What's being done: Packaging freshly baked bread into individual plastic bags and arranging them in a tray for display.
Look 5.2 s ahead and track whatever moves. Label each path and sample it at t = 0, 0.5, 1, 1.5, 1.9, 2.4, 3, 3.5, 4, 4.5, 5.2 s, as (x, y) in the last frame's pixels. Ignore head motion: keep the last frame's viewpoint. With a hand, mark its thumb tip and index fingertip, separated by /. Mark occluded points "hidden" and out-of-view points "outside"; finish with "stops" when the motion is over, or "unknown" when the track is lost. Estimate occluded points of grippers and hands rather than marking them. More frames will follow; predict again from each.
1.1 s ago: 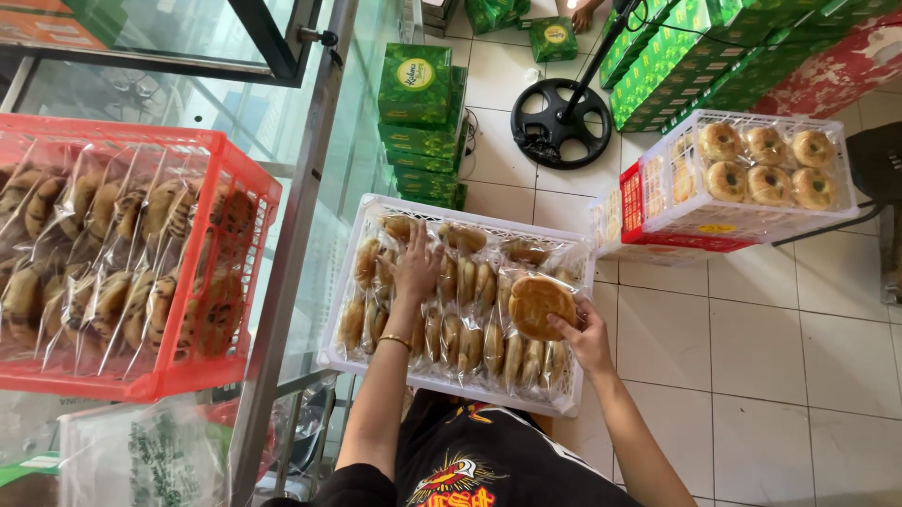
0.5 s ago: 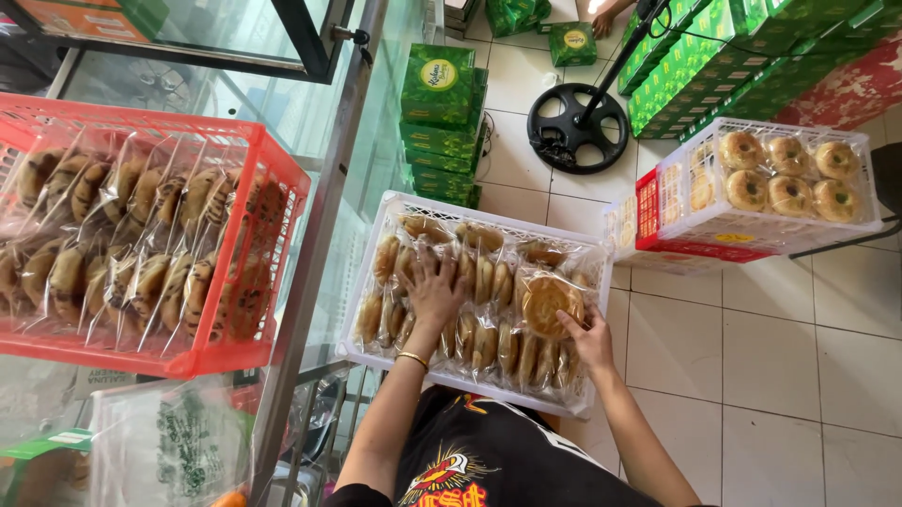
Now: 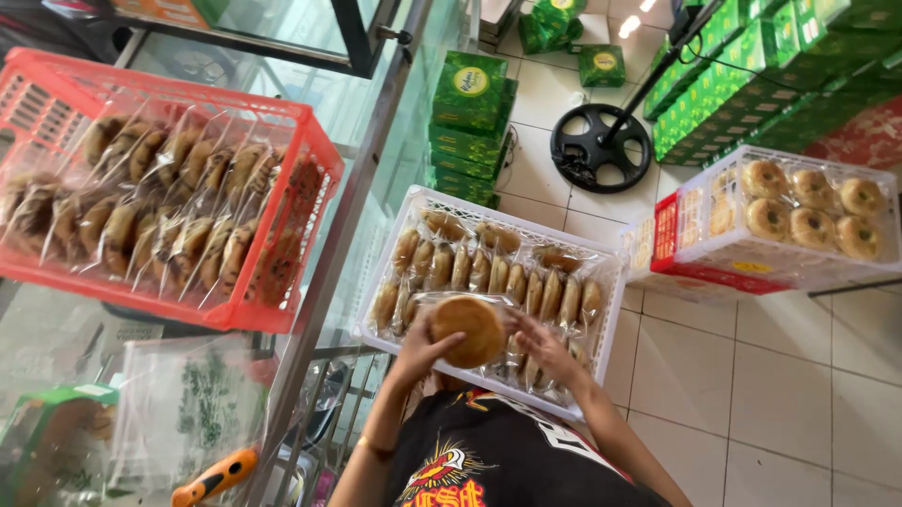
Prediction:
round golden bread in a clear bag: (467, 331) (158, 431) (112, 459) (136, 458) stops
white plastic tray with rows of bagged bread: (492, 297) (492, 297) (492, 297) (499, 305) (493, 313) (496, 317) (493, 302) (497, 300) (535, 254) (504, 244) (438, 252)
left hand: (459, 338)/(447, 309) (157, 447)/(116, 451) (136, 457)/outside (400, 351)/(384, 351) (398, 356)/(402, 355) (389, 354)/(397, 357) (395, 338)/(398, 344) (396, 331)/(396, 334) (413, 313)/(414, 317) (354, 336)/(355, 334) (432, 416)/(373, 390)
right hand: (517, 333)/(510, 305) (497, 264)/(512, 244) (498, 280)/(511, 245) (584, 367)/(577, 369) (578, 377)/(572, 378) (584, 378)/(579, 380) (588, 372)/(590, 347) (591, 369)/(593, 338) (657, 348)/(657, 340) (655, 346)/(654, 316) (599, 336)/(593, 295)

